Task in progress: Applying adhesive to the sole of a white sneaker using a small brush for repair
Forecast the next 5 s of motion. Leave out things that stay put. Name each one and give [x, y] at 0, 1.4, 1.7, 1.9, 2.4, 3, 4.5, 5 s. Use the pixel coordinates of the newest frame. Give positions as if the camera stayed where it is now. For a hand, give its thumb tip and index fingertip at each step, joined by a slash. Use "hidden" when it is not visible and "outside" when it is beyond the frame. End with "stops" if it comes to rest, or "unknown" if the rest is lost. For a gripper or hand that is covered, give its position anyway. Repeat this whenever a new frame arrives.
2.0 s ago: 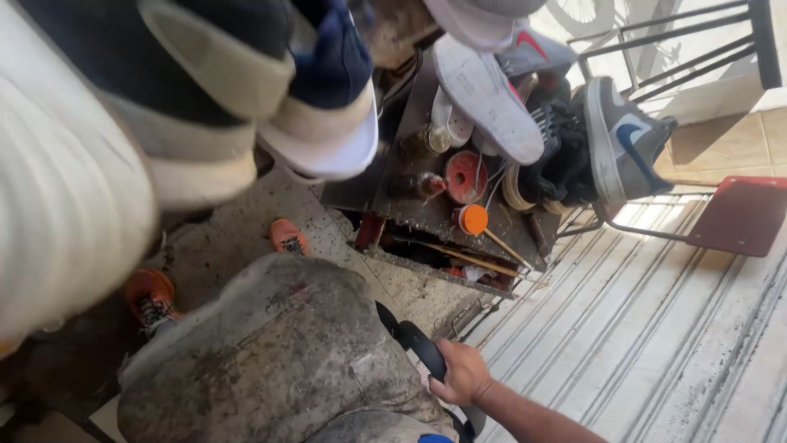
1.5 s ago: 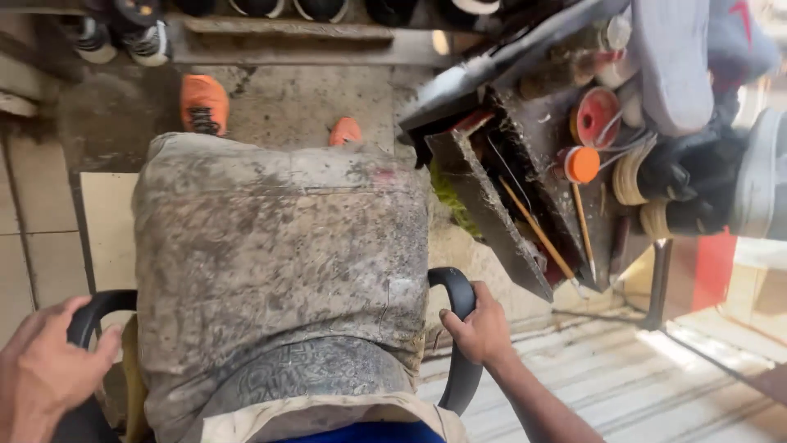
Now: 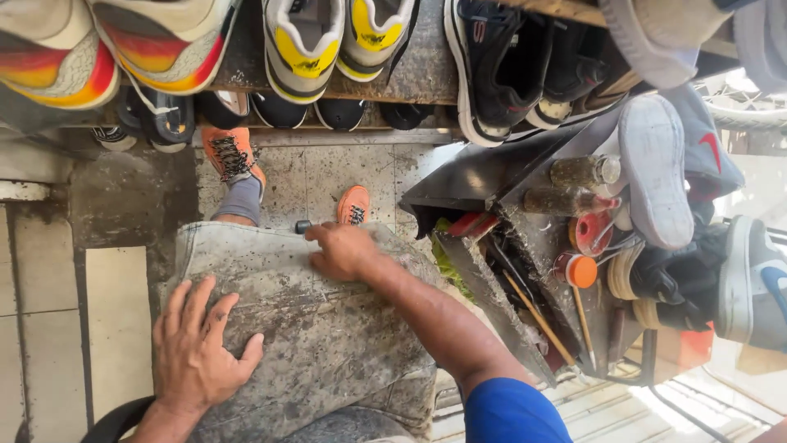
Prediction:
white leather sneaker: hidden hidden outside [292, 381] [354, 425] [377, 427] outside outside
left hand: [257, 340]/[233, 296] [247, 361]/[225, 319] unknown

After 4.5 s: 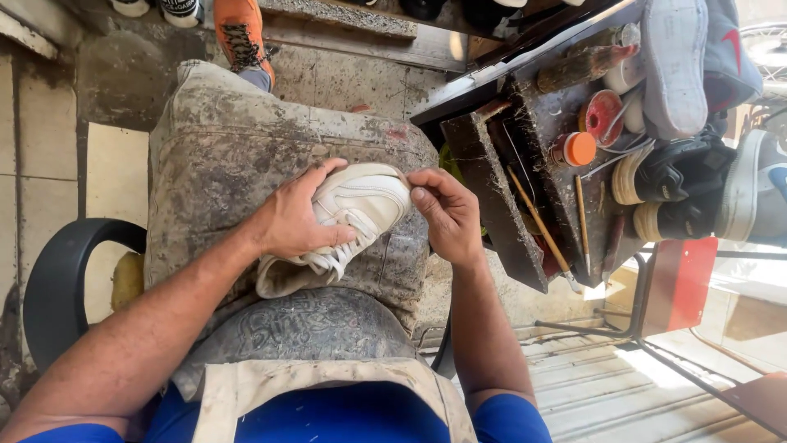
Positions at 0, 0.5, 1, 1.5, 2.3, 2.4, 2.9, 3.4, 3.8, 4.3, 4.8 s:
white leather sneaker: [338, 228] [337, 233] [342, 231] [355, 206] [361, 217] [362, 215] [380, 212] [347, 225] [394, 204] [428, 212] hidden
small white adhesive jar: [572, 149] [572, 149] [572, 149] [572, 149] [572, 149] [572, 149] [572, 149] [572, 149] [574, 144] [488, 168] [408, 201]
orange jar lid: [580, 149] [580, 149] [580, 149] [580, 149] [580, 149] [580, 149] [580, 149] [580, 149] [579, 139] [502, 171] [456, 214]
left hand: [355, 237]/[346, 162] [382, 221]/[377, 163] [376, 229]/[374, 170] [350, 210]/[341, 157] [356, 223]/[347, 167] [357, 220]/[348, 165] [391, 207]/[374, 162] [380, 185]/[371, 150] [420, 173]/[419, 128] [490, 189]/[514, 150] [384, 218]/[407, 219]
right hand: [414, 190]/[410, 180] [414, 189]/[416, 175] [422, 181]/[421, 175] [405, 184]/[403, 178] [416, 176]/[412, 170] [417, 177]/[413, 171] [441, 204]/[452, 186] [569, 180]/[583, 178] [572, 130]/[587, 146] [509, 160]/[510, 152] [488, 215]/[489, 198]

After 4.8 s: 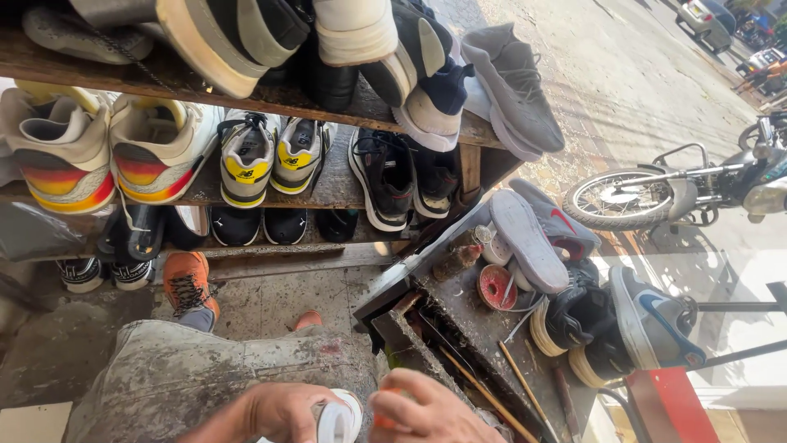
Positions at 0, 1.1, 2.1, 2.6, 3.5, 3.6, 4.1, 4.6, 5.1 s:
small white adhesive jar: [336, 421] [162, 438] [248, 370] stops
orange jar lid: [384, 422] [467, 314] stops
small wooden-handled brush: [528, 389] [528, 389] [528, 389] [516, 358] [281, 384] [281, 381] [338, 378] [290, 383] [280, 372]
left hand: outside/[335, 442] outside/[182, 413] [241, 413]/[255, 366] outside/[334, 433] outside/[198, 431] outside/[205, 429] outside outside outside
right hand: [409, 416]/[402, 401] outside/[346, 415] [468, 416]/[476, 415] [529, 398]/[528, 379] [250, 410]/[244, 389] [254, 407]/[250, 389] [323, 359]/[310, 387] [265, 386]/[264, 387] [263, 380]/[261, 380]

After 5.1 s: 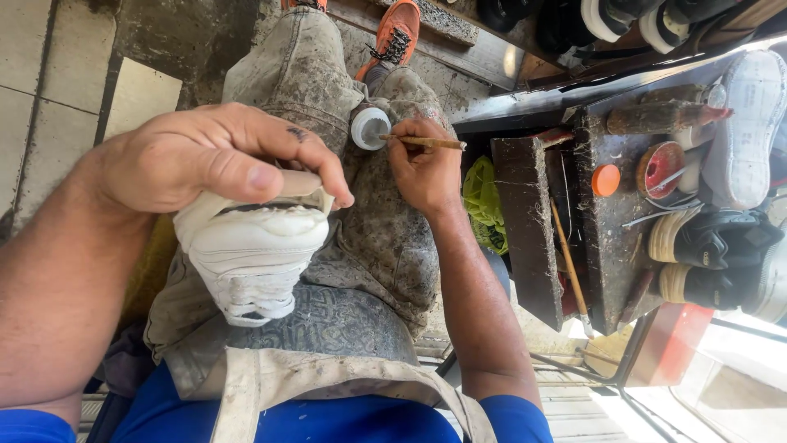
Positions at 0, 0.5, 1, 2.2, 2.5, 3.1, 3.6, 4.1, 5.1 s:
white leather sneaker: [256, 250] [254, 238] [262, 252] [268, 271] [248, 266] [294, 252] [289, 249] [278, 254] [280, 249]
small wooden-handled brush: [422, 141] [453, 144] [585, 191] [460, 243] [461, 235] [431, 278] [473, 254] [530, 239] [461, 281]
left hand: [270, 190]/[340, 199] [268, 149]/[339, 171] [313, 143]/[365, 170] [365, 163]/[397, 194] [303, 251]/[366, 194] [314, 234]/[357, 182] [316, 263]/[356, 165] [350, 180]/[390, 142] [353, 155]/[366, 134]
right hand: [394, 141]/[393, 141] [439, 138]/[447, 138] [620, 181]/[587, 181] [376, 245]/[396, 239] [378, 243]/[402, 234] [357, 261]/[359, 263] [393, 236]/[411, 239] [468, 213]/[492, 210] [367, 240]/[380, 262]

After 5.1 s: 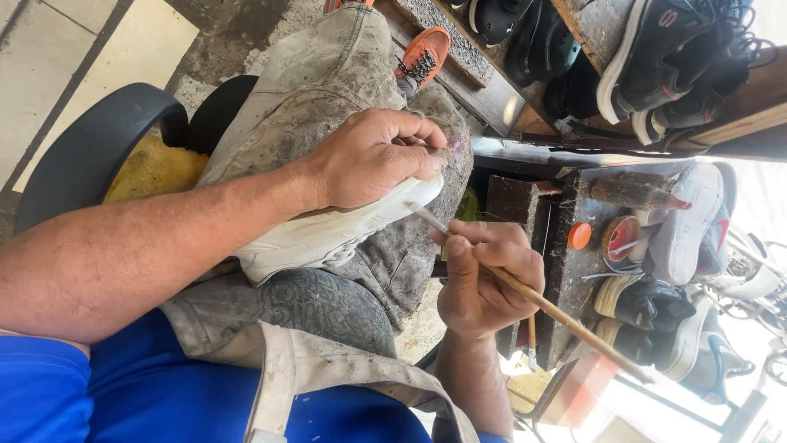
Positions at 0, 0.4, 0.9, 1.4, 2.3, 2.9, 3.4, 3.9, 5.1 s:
white leather sneaker: [334, 230] [336, 229] [332, 199] [329, 187] [327, 214] [324, 219] [326, 221] stops
small wooden-handled brush: [531, 295] [523, 305] [517, 198] [479, 155] [555, 265] [558, 271] [558, 273] [518, 296] [549, 268]
left hand: [442, 164]/[447, 148] [441, 173]/[447, 152] [395, 152]/[419, 143] [362, 134]/[408, 103] [392, 168]/[423, 130] [396, 180]/[426, 139] [400, 178]/[429, 146] [404, 169]/[434, 142] [407, 177]/[437, 141]
right hand: [444, 242]/[448, 264] [439, 234]/[456, 258] [472, 175]/[481, 178] [437, 143]/[443, 146] [486, 236]/[501, 237] [472, 219]/[479, 229] [464, 225]/[483, 227] [424, 245]/[442, 256] [490, 220]/[500, 231]

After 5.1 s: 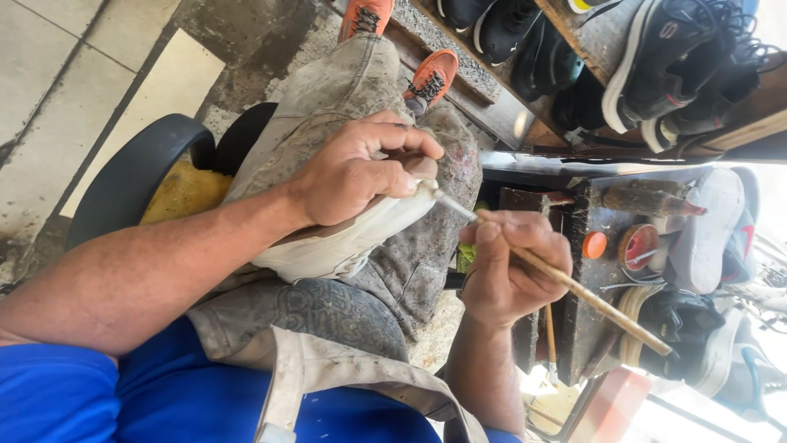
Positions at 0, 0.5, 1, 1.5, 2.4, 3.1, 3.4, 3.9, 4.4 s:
white leather sneaker: [344, 234] [345, 231] [351, 231] [346, 224] [330, 252] [325, 261] stops
small wooden-handled brush: [550, 271] [548, 291] [580, 250] [473, 179] [570, 294] [599, 325] [599, 325] [602, 313] [604, 320]
left hand: [413, 189]/[441, 156] [416, 189]/[440, 156] [414, 197]/[443, 159] [326, 189]/[411, 175] [395, 197]/[422, 202] [410, 216]/[434, 218] [413, 219]/[435, 219] stops
right hand: [491, 227]/[502, 237] [481, 245]/[489, 249] [499, 202]/[503, 208] [442, 163]/[442, 160] [521, 290]/[540, 291] [490, 299]/[510, 302] [485, 298]/[506, 301] [496, 287]/[516, 291] [499, 292]/[517, 298]

